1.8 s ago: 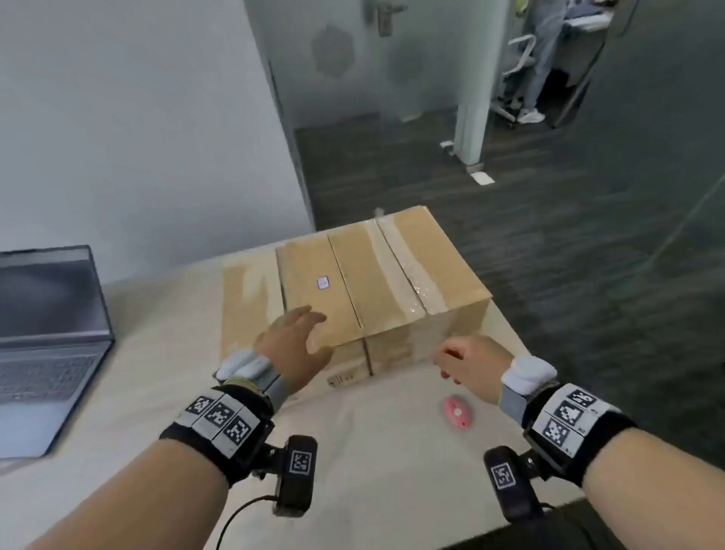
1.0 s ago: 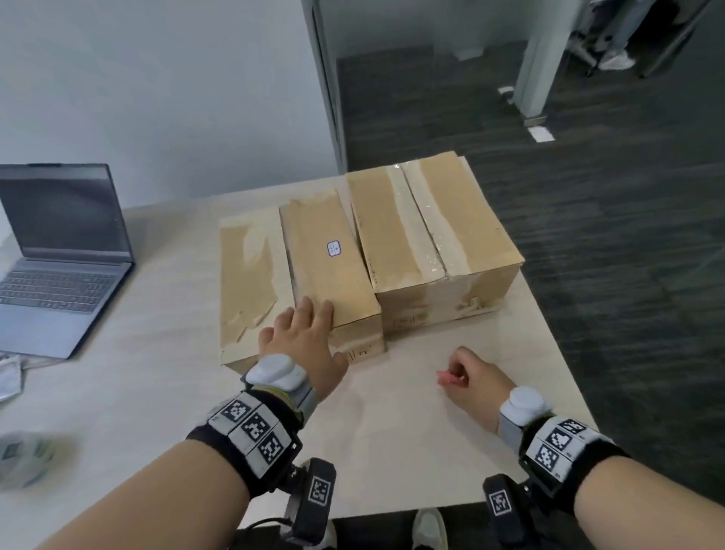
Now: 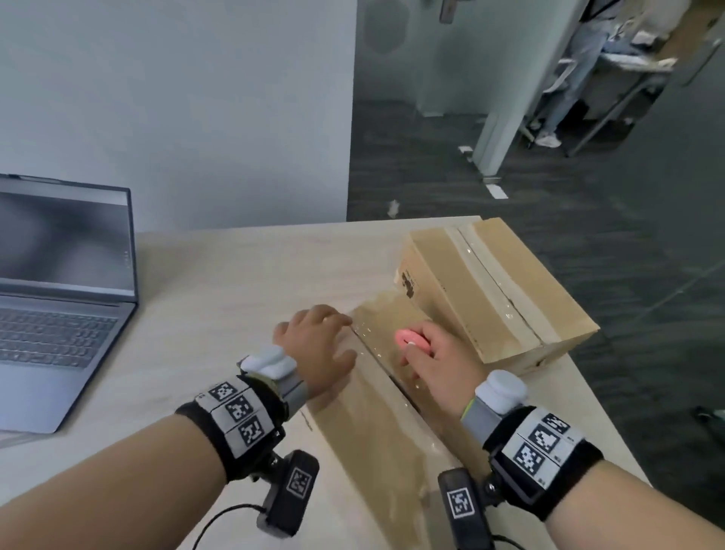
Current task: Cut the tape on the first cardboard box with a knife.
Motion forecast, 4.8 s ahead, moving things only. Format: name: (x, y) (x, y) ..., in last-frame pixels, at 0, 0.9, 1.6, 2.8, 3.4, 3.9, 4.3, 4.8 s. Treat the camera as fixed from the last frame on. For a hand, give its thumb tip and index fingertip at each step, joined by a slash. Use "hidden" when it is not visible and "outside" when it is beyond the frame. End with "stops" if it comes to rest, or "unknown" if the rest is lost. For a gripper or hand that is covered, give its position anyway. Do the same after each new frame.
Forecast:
cardboard box with small sticker: (391, 403) (364, 385) (369, 387) (399, 415) (420, 422) (452, 459) (457, 466) (463, 462)
small pink box cutter: (412, 340) (355, 321) (359, 333) (446, 433) (539, 535) outside outside outside
left hand: (355, 349)/(353, 320) (347, 328)/(332, 336) (343, 330)/(330, 330) (418, 397)/(423, 382) (464, 465)/(474, 448) outside/(496, 491) outside/(493, 499) (483, 547)/(502, 536)
right hand: (407, 346)/(399, 343) (350, 322)/(355, 326) (360, 334)/(369, 340) (438, 423)/(446, 431) (519, 521)/(534, 536) outside (543, 543)/outside (528, 542)/outside

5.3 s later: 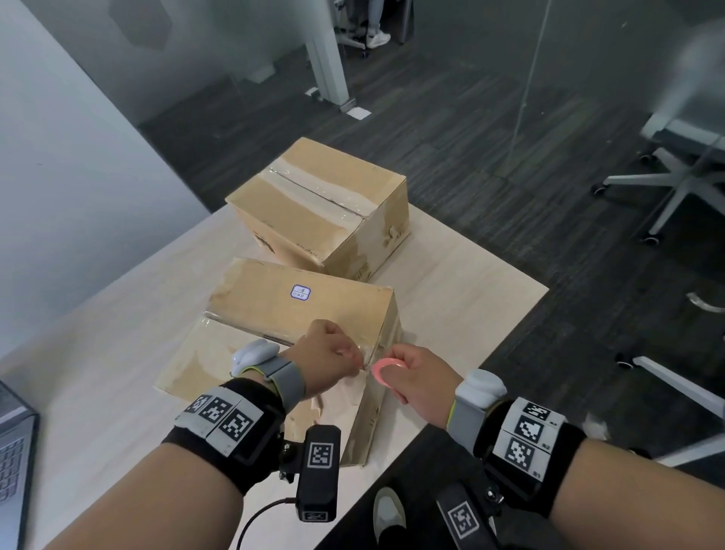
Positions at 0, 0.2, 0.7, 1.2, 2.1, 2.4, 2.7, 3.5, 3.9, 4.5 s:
cardboard box with small sticker: (288, 342) (288, 345) (289, 344) (289, 344) (296, 346) (293, 346) (292, 346) (307, 357) (315, 379) (302, 375)
small pink box cutter: (387, 370) (386, 371) (387, 379) (407, 362) (395, 352) (392, 356) (384, 372) (364, 322) (274, 339) (203, 347)
left hand: (358, 369)/(362, 367) (353, 371)/(365, 369) (354, 371)/(366, 369) (333, 363)/(348, 358) (350, 362)/(390, 320) (360, 362)/(389, 319) (354, 361)/(389, 317) (253, 347)/(225, 319) (235, 347)/(247, 346) (207, 339)/(210, 339)
right hand: (378, 367)/(387, 382) (376, 369)/(384, 383) (376, 373)/(378, 389) (399, 358)/(415, 375) (391, 346)/(395, 361) (386, 352)/(393, 368) (380, 368)/(384, 382) (358, 319)/(363, 331) (270, 336)/(264, 332) (248, 358)/(251, 349)

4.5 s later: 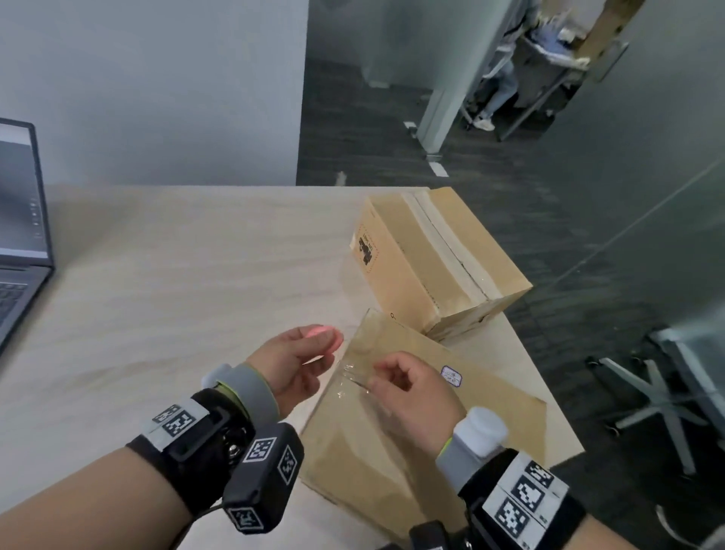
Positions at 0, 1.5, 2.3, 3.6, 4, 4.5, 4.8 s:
cardboard box with small sticker: (419, 431) (409, 432) (408, 430) (418, 431) (405, 430) (403, 432) (401, 436)
small pink box cutter: (325, 338) (325, 374) (310, 358) (328, 361) (322, 369) (270, 402) (272, 399)
left hand: (336, 334)/(334, 334) (331, 373)/(328, 362) (316, 351)/(309, 347) (335, 350)/(328, 346) (325, 360)/(321, 357) (286, 406)/(271, 396) (283, 403)/(275, 396)
right hand: (365, 378)/(370, 370) (319, 419)/(359, 407) (354, 377)/(362, 321) (362, 377)/(363, 343) (359, 373)/(364, 339) (354, 381)/(359, 331) (362, 377)/(362, 334)

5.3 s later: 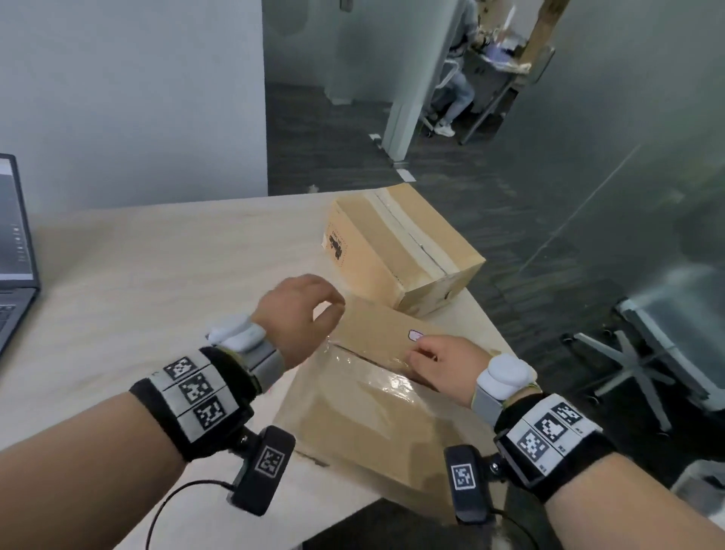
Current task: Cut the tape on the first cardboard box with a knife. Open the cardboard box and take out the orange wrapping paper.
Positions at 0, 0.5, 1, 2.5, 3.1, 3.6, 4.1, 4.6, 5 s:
cardboard box with small sticker: (394, 395) (430, 455) (397, 442) (411, 422) (409, 436) (395, 420) (387, 397) (386, 391) (394, 392)
orange pack of A4 paper: hidden (406, 423) (406, 423) (406, 423) (406, 423) (406, 423) (393, 409) (393, 402) (403, 402)
left hand: (342, 306)/(343, 311) (420, 476)/(406, 465) (376, 523)/(394, 467) (311, 487)/(292, 428) (325, 471)/(296, 393) (434, 404)/(409, 371) (417, 376)/(407, 360) (402, 363)/(407, 364) (421, 355)/(419, 362)
right hand: (407, 354)/(416, 372) (507, 441)/(499, 449) (456, 481)/(445, 432) (540, 385)/(545, 396) (536, 441)/(535, 403) (488, 432)/(503, 391) (491, 400)/(495, 375) (491, 404)/(498, 373) (473, 382)/(480, 368)

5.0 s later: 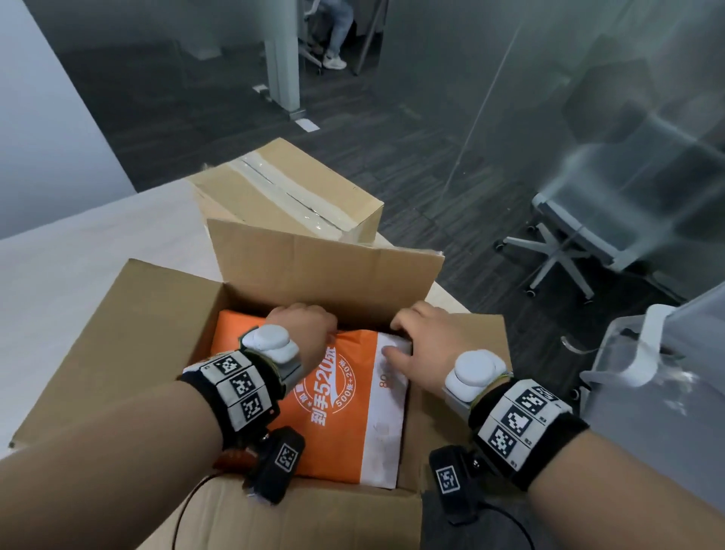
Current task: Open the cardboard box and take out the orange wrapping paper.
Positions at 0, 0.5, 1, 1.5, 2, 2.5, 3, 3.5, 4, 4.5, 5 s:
cardboard box with small sticker: (306, 386) (314, 388) (311, 384) (301, 398) (296, 382) (295, 376) (298, 372) (319, 378) (360, 393) (349, 406) (391, 444)
orange pack of A4 paper: (312, 397) (320, 416) (306, 386) (163, 102) (27, 199) (52, 304) (93, 305) (100, 309) stops
left hand: (329, 332)/(330, 339) (306, 389)/(316, 339) (286, 344)/(277, 331) (69, 130)/(67, 90) outside (27, 314)/(40, 321) (85, 326)/(77, 334) (200, 335)/(163, 320) (208, 382)/(204, 361) (315, 412)/(244, 367) (442, 503)/(425, 376)
right hand: (384, 345)/(391, 326) (353, 389)/(358, 367) (398, 317)/(388, 329) (349, 320)/(349, 329) (212, 336)/(178, 301) (213, 353)/(186, 321) (216, 354)/(185, 321) (220, 410)/(238, 391) (332, 471)/(344, 459) (395, 390)/(380, 378) (398, 530)/(404, 523)

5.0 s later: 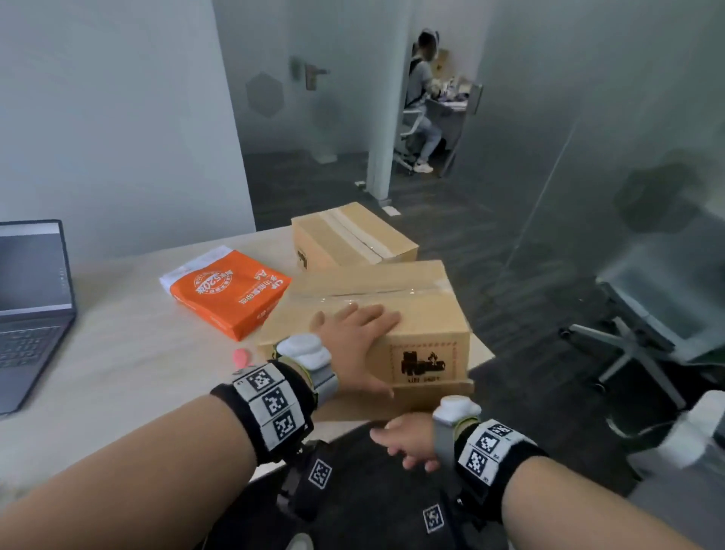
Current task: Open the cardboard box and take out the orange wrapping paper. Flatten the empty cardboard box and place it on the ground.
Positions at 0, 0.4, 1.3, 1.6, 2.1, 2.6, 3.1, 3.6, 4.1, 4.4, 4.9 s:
cardboard box with small sticker: (362, 329) (378, 365) (350, 348) (351, 348) (343, 344) (349, 354) (347, 351) (344, 348) (346, 347) (356, 350) (370, 356)
small pink box cutter: (241, 358) (241, 358) (240, 358) (250, 354) (317, 323) (334, 327) (312, 346) (306, 347) (371, 348) (400, 351) (409, 352)
left hand: (392, 390)/(396, 310) (370, 419)/(382, 360) (241, 344)/(228, 345) (250, 340)/(250, 344) (313, 313)/(315, 299) (307, 366)/(313, 314) (302, 367)/(310, 314) (301, 365)/(309, 315) (303, 363)/(309, 313) (303, 360)/(308, 311) (403, 381)/(387, 327)
right hand: (367, 427)/(377, 444) (381, 439)/(398, 455) (321, 343)/(332, 317) (321, 347)/(332, 319) (308, 332)/(303, 297) (322, 317)/(318, 320) (298, 337)/(301, 339) (293, 334)/(297, 337) (356, 338)/(362, 343) (387, 343)/(394, 349) (409, 346)/(416, 353)

